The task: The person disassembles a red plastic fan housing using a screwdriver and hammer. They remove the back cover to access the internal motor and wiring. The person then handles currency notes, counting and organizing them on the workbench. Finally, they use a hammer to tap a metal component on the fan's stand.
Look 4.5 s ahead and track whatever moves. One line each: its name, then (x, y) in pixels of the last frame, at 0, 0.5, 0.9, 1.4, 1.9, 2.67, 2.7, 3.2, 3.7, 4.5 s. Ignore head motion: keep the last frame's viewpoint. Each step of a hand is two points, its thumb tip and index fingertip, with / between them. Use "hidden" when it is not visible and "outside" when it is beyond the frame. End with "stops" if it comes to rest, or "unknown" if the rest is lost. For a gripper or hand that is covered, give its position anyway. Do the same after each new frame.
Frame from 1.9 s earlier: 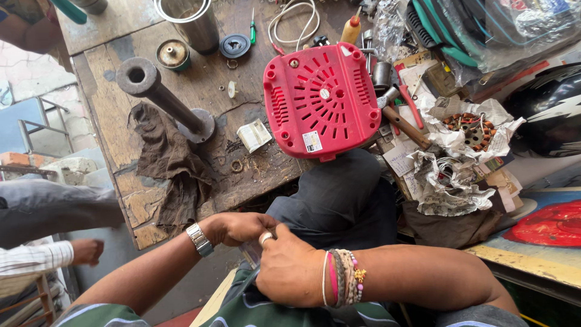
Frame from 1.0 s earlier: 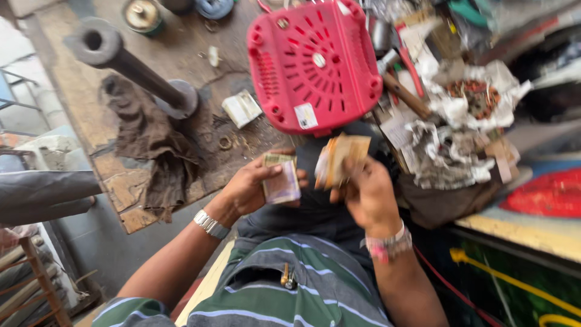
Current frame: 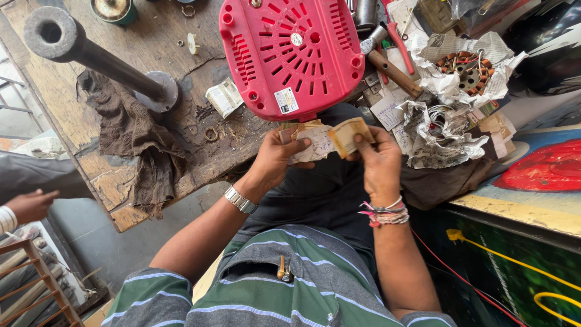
folded wad of banknotes with white slip: (309, 143) (312, 146) (312, 146) (307, 146) (320, 147) (299, 143) (299, 146) (303, 145) (300, 142) (307, 147)
orange and brown banknotes: (350, 137) (364, 148) (365, 152) (355, 140) (347, 170) (351, 158) (350, 159) (332, 147) (325, 147) (332, 161)
left hand: (308, 141)/(312, 127) (308, 151)/(314, 131) (306, 153)/(311, 130) (303, 151)/(311, 130) (316, 155)/(320, 136) (294, 145)/(299, 128) (296, 147)/(302, 130) (319, 143)/(322, 135) (314, 135)/(318, 131) (329, 154)/(329, 144)
right hand: (357, 134)/(359, 127) (383, 129)/(386, 132) (387, 128)/(382, 135) (366, 138)/(364, 131) (346, 156)/(347, 153) (355, 148)/(355, 149) (353, 149)/(353, 150) (339, 149)/(345, 146) (332, 172)/(332, 158) (350, 152)/(356, 151)

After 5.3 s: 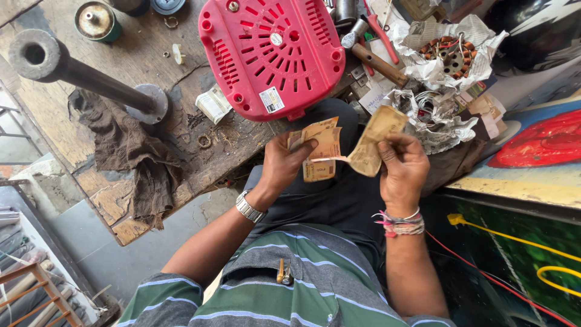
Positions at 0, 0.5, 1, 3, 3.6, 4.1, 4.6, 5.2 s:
folded wad of banknotes with white slip: (298, 143) (299, 145) (312, 155) (208, 165) (188, 156) (190, 155) (198, 146) (270, 164)
orange and brown banknotes: (350, 147) (329, 150) (354, 130) outside outside outside hidden hidden
left hand: (314, 143)/(313, 137) (316, 145)/(314, 131) (308, 160)/(317, 143) (195, 168)/(197, 157) (182, 159)/(184, 147) (182, 158)/(183, 146) (193, 149)/(191, 139) (262, 166)/(262, 155)
right hand: (373, 147)/(379, 141) (340, 153)/(345, 148) (359, 146)/(360, 133) outside outside outside unknown

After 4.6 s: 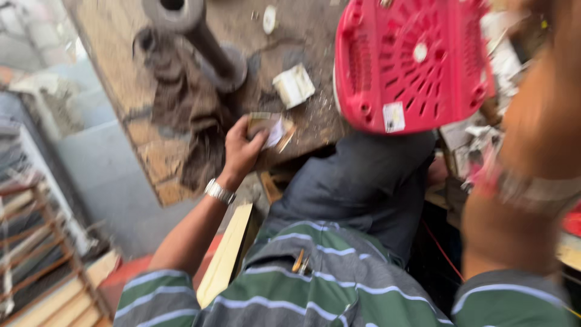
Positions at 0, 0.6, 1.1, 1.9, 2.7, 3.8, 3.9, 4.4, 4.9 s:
folded wad of banknotes with white slip: (271, 132) (350, 176) (353, 178) (371, 170) (363, 181) (354, 179) (350, 186) (368, 187) (388, 247)
folded pale green banknote: (293, 86) (293, 86) (293, 86) (293, 86) (293, 86) (321, 175) (327, 175) (337, 170) hidden
left hand: (265, 134)/(265, 123) (345, 177)/(346, 164) (359, 181)/(356, 171) (353, 169)/(357, 160) (333, 167)/(337, 148) (326, 182)/(326, 167) (337, 186)/(332, 172) (342, 184)/(341, 171) (315, 204)/(316, 183)

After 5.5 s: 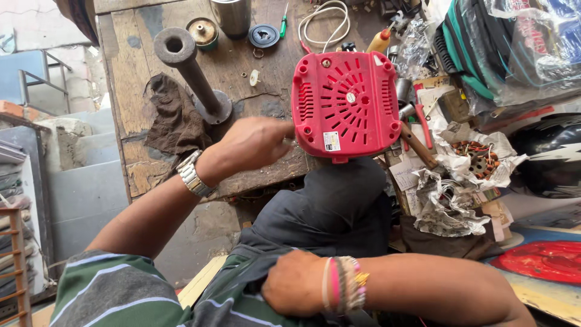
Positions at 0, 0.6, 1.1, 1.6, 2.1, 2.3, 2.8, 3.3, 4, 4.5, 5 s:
red plastic appliance housing: (345, 104) (345, 97) (317, 89) (321, 96) (321, 96) (321, 96) (313, 101) (325, 91) (324, 93) (319, 95) (319, 95)
orange-handled screwdriver: hidden hidden (381, 92) (381, 92) (381, 92) (381, 92) (396, 93) (414, 94) (433, 118) (356, 105) (373, 105)
green cup-shaped jar base: (202, 34) (202, 34) (202, 34) (202, 34) (202, 34) (202, 34) (202, 34) (202, 34) (202, 34) (202, 34) (191, 9)
left hand: (293, 150)/(296, 135) (307, 137)/(326, 124) (330, 155)/(335, 136) (244, 82)/(242, 74) (233, 48)/(203, 31) (237, 43)/(203, 29) (253, 88)/(231, 66) (312, 145)/(325, 109) (328, 160)/(342, 130) (234, 56)/(209, 39) (206, 21)/(172, 7)
right hand: (276, 299)/(281, 294) (272, 294)/(266, 282) (379, 166)/(381, 157) (360, 124)/(370, 115) (357, 119)/(372, 115) (362, 123)/(377, 117) (372, 108)/(377, 97) (424, 100)/(438, 95) (531, 132)/(462, 106) (341, 115)/(383, 79) (357, 121)/(395, 88)

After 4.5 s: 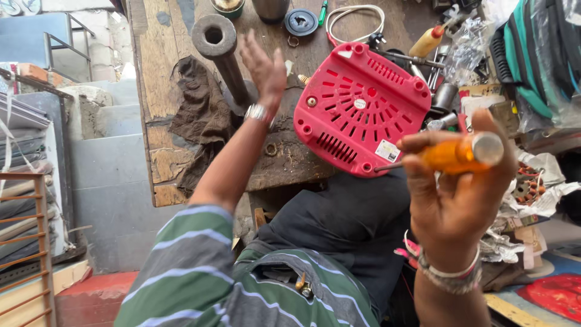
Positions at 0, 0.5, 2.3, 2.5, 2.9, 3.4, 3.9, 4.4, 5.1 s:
orange-handled screwdriver: (436, 158) (451, 156) (465, 168) (472, 176) (472, 172) (465, 195) (449, 183) (460, 172) (476, 166)
green cup-shaped jar base: (228, 6) outside (225, 22) (229, 29) stops
left hand: (275, 47)/(250, 27) (247, 1)/outside (237, 23)/(209, 5) (277, 57)/(258, 19) (363, 194)/(387, 163) (366, 187)/(386, 162) (366, 186)/(389, 162) (370, 181)/(386, 156) (367, 179)/(387, 155)
right hand: (412, 162)/(473, 131) (423, 163)/(479, 136) (431, 173)/(475, 137) (438, 177)/(519, 128) (429, 172)/(505, 134) (547, 204)/(479, 174) (478, 148)/(466, 143) (497, 127)/(465, 128) (486, 143)/(470, 118)

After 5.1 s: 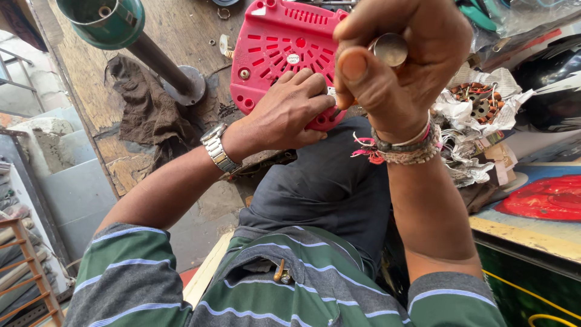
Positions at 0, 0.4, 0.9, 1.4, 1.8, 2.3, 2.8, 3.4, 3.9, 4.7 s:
red plastic appliance housing: (296, 64) (296, 66) (295, 70) (292, 67) (295, 71) (297, 69) (299, 66) (324, 56) (326, 51) (322, 50)
orange-handled screwdriver: (368, 77) (367, 90) (360, 94) (351, 91) (351, 93) (352, 76) (384, 82) (487, 70) (426, 68) (362, 79)
left hand: (319, 138)/(329, 108) (318, 140)/(330, 108) (318, 143)/(332, 106) (338, 126)/(341, 109) (341, 125)/(343, 108) (342, 122)/(343, 100) (242, 118)/(261, 86) (325, 135)/(322, 99) (328, 135)/(323, 97) (330, 135)/(329, 98)
right hand: (360, 48)/(353, 33) (365, 35)/(351, 42) (359, 108)/(341, 72) (362, 88)/(361, 66) (352, 102)/(357, 55) (355, 96)/(347, 33) (356, 105)/(359, 82) (431, 71)/(462, 45) (370, 92)/(389, 66) (328, 102)/(354, 76)

